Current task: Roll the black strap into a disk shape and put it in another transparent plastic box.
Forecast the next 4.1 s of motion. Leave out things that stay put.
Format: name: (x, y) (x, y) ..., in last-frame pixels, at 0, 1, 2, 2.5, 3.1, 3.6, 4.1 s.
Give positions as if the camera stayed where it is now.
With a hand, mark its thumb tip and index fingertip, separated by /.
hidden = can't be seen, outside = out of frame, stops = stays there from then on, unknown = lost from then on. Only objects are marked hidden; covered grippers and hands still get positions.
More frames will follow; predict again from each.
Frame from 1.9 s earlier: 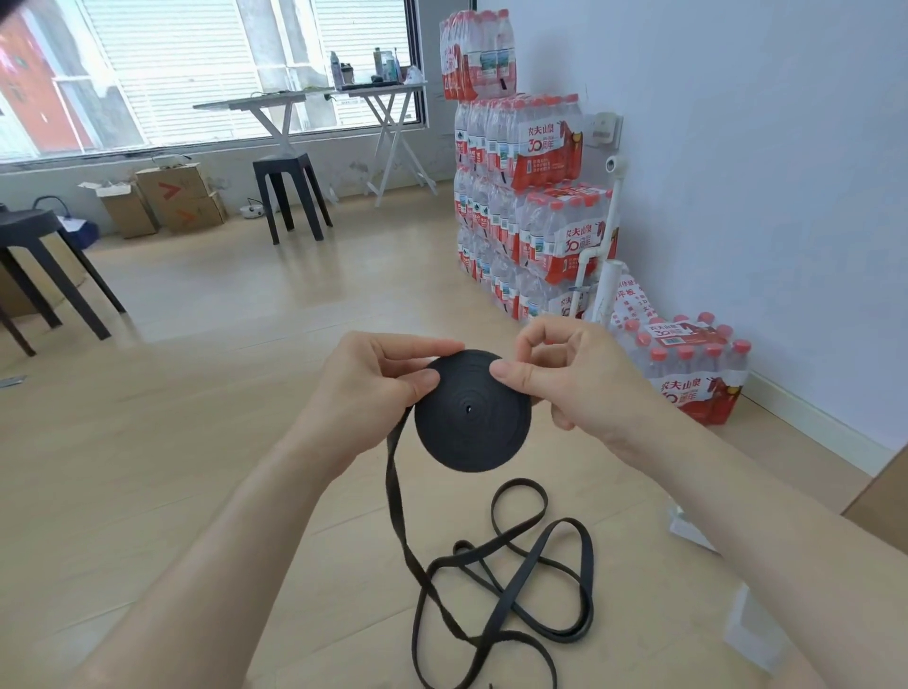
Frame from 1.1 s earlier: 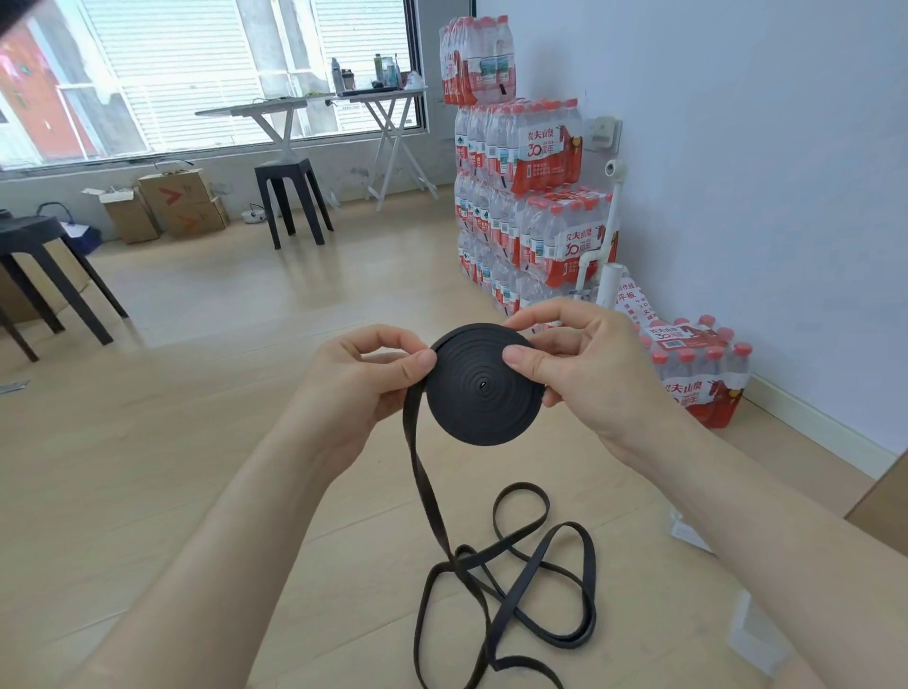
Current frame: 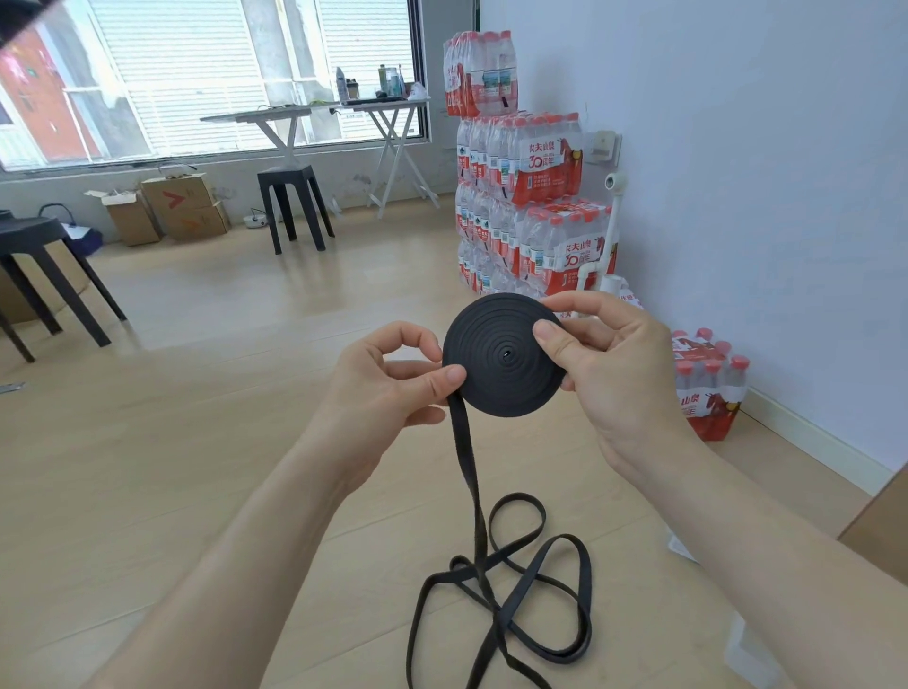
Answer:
black strap coiled into a disk: (505, 354) (484, 407) (506, 363) (482, 428) (484, 404) (493, 382) (501, 368)
left hand: (464, 376)/(437, 363) (444, 383)/(430, 374) (464, 370)/(443, 355) (449, 405)/(465, 377) (449, 374)/(437, 367) (451, 384)/(440, 359) (454, 374)/(450, 342)
right hand: (535, 322)/(541, 303) (492, 371)/(491, 351) (535, 327)/(542, 310) (494, 364)/(495, 337) (499, 365)/(502, 353) (518, 344)/(526, 330) (530, 328)/(541, 312)

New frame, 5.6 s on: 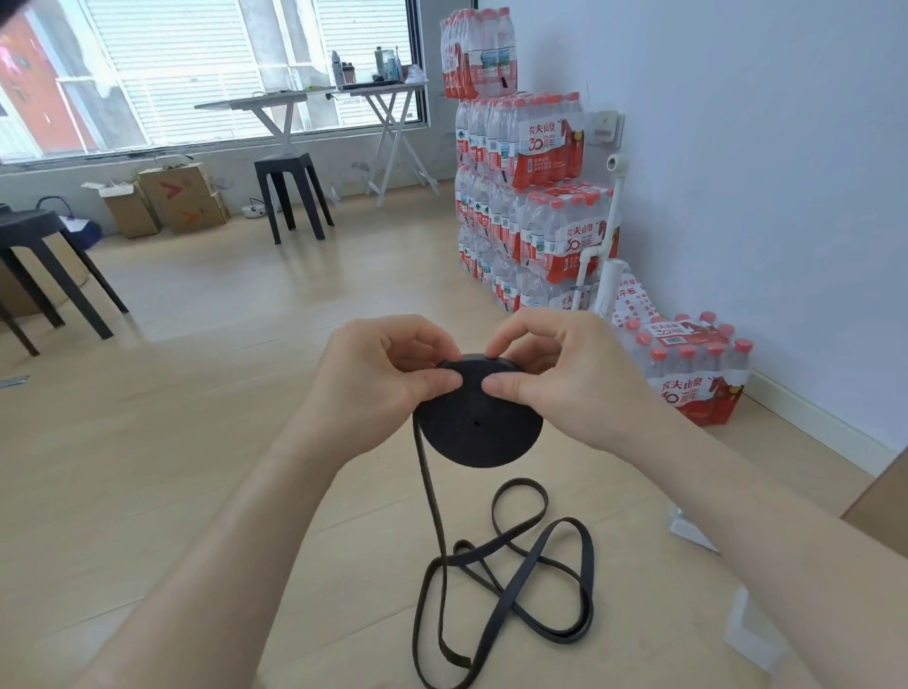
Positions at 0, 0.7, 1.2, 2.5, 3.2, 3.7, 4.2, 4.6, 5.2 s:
black strap coiled into a disk: (478, 412) (496, 372) (489, 348) (485, 400) (499, 368) (503, 349) (510, 332) (496, 337) (470, 431)
left hand: (450, 382)/(460, 361) (455, 373)/(449, 334) (442, 331)/(425, 330) (461, 376)/(451, 352) (453, 355)/(438, 345) (452, 358)/(434, 351) (457, 341)/(439, 329) (462, 358)/(433, 334) (447, 413)/(475, 378)
right hand: (482, 379)/(485, 359) (518, 324)/(525, 312) (525, 317)/(537, 306) (490, 361)/(503, 348) (519, 320)/(537, 312) (536, 306)/(554, 300) (551, 308)/(571, 304) (535, 326)/(554, 325) (470, 407)/(470, 388)

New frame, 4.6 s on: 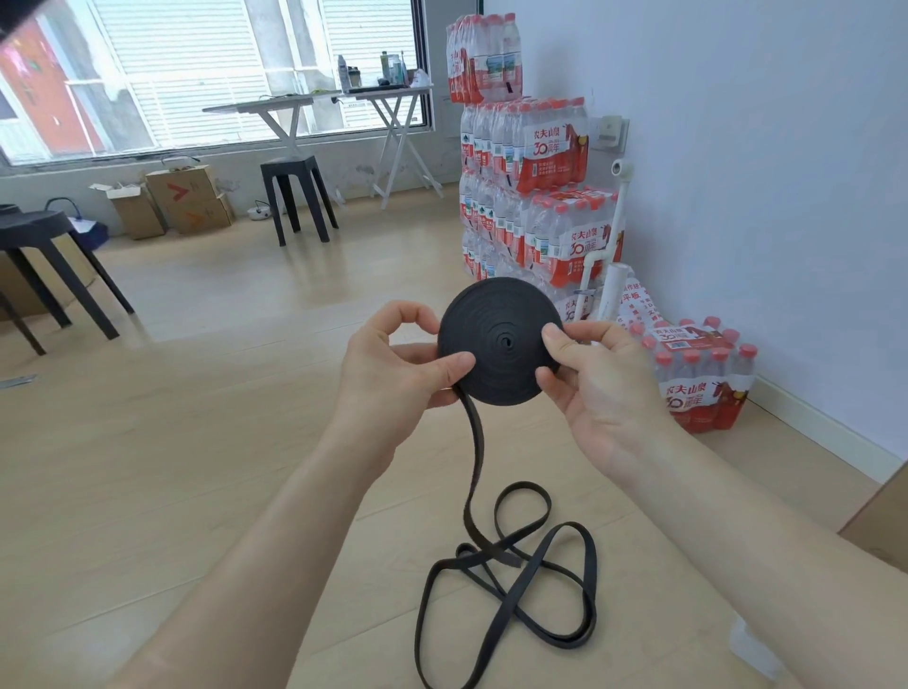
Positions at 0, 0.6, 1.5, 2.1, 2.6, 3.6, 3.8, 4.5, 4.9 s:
black strap coiled into a disk: (502, 341) (476, 435) (478, 397) (492, 358) (499, 341) (468, 420) (476, 401) (488, 378) (493, 367)
left hand: (468, 361)/(440, 338) (453, 416)/(481, 382) (436, 374)/(427, 359) (437, 347)/(435, 322) (446, 348)/(433, 330) (444, 400)/(465, 375) (444, 382)/(449, 369) (431, 376)/(420, 362) (436, 352)/(433, 338)
right hand: (541, 330)/(560, 329) (476, 411)/(476, 391) (491, 365)/(506, 344) (525, 329)/(550, 315) (542, 327)/(565, 318) (474, 404)/(470, 383) (487, 382)/(490, 366) (517, 346)/(531, 331) (531, 334)/(547, 318)

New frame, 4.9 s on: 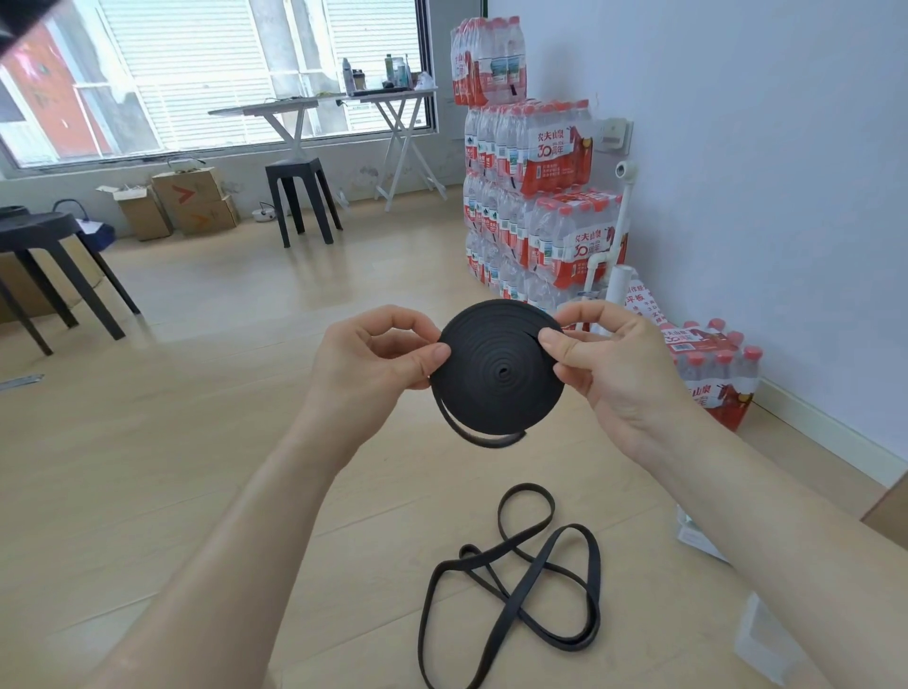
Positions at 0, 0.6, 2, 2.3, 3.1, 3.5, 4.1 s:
black strap coiled into a disk: (498, 368) (496, 362) (511, 372) (516, 379) (485, 363) (487, 315) (483, 341)
left hand: (442, 353)/(439, 339) (450, 366)/(440, 335) (456, 347)/(450, 340) (466, 362)/(456, 346) (463, 370)/(488, 349) (521, 353)/(533, 346) (539, 383)/(537, 335)
right hand: (536, 335)/(552, 320) (539, 345)/(557, 339) (545, 332)/(558, 320) (548, 342)/(561, 331) (496, 347)/(488, 369) (528, 330)/(528, 324) (525, 359)/(534, 345)

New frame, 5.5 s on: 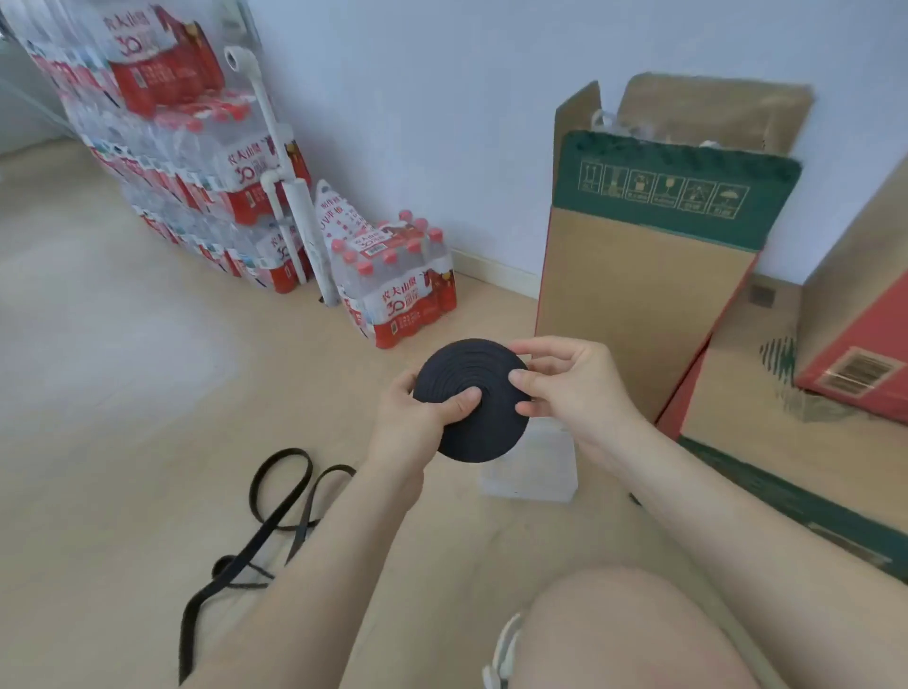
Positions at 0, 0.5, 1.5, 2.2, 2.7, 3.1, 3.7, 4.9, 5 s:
black strap coiled into a disk: (472, 401) (547, 460) (469, 537) (461, 521) (452, 501) (451, 504) stops
black loop band: (257, 547) (257, 547) (257, 547) (257, 547) (257, 547) (257, 547) (257, 547) (54, 517) outside
transparent plastic box with hinged lid: (531, 463) (536, 447) (454, 503) (434, 502) (422, 491) (428, 493) stops
left hand: (487, 391)/(458, 367) (482, 490)/(482, 488) (481, 562)/(466, 527) (485, 529)/(463, 504) (475, 500)/(452, 488) (468, 504)/(454, 495) (272, 550)/(291, 529) outside outside
right hand: (515, 378)/(505, 352) (577, 450)/(572, 431) (478, 506)/(472, 497) (476, 489)/(460, 487) (475, 496)/(468, 482) (479, 499)/(471, 481) (310, 502)/(296, 506) (143, 398)/(149, 417) (79, 324)/(32, 326)

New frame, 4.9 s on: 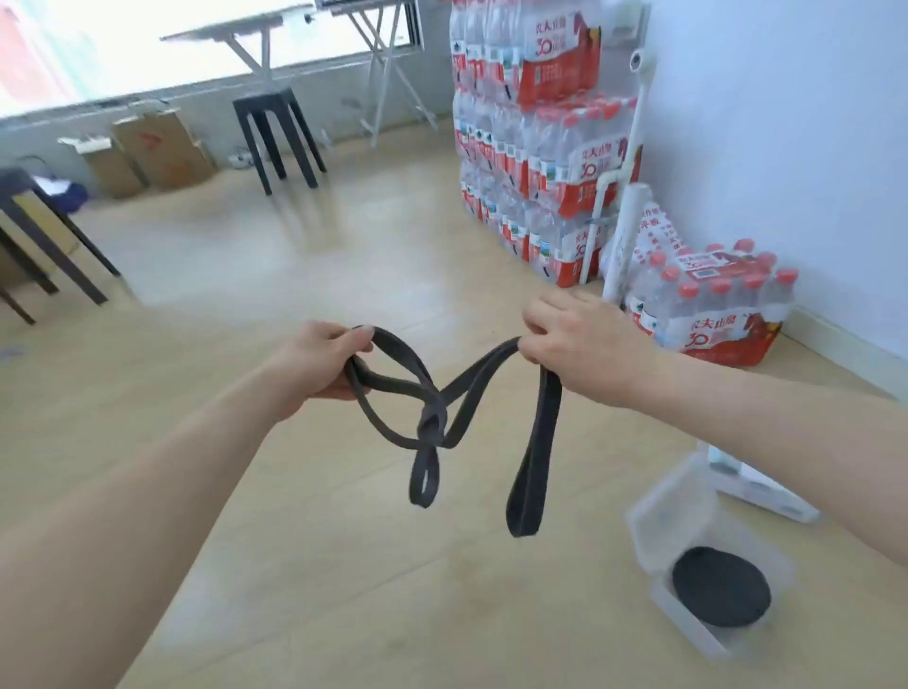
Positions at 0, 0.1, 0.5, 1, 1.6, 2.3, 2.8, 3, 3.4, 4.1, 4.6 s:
black loop band: (445, 405) (398, 327) (324, 343) (383, 366) (404, 354) (435, 339) (455, 339) (461, 379) (394, 414) (330, 406) (333, 442)
left hand: (370, 329)/(373, 354) (301, 242)/(320, 286) (256, 262)/(273, 306) (212, 266)/(263, 299) (139, 306)/(166, 325) (358, 539)/(389, 463) (490, 676)/(504, 680) (392, 515)/(381, 538) (234, 336)/(266, 322) (247, 296)/(246, 289) (158, 227)/(159, 230)
right hand: (560, 343)/(554, 361) (552, 266)/(517, 257) (344, 436)/(361, 306) (355, 404)/(364, 370) (427, 389)/(420, 382) (337, 147)/(319, 135) (401, 106)/(389, 100) (404, 247)/(403, 206) (429, 284)/(420, 285) (303, 385)/(252, 338) (235, 406)/(249, 389)

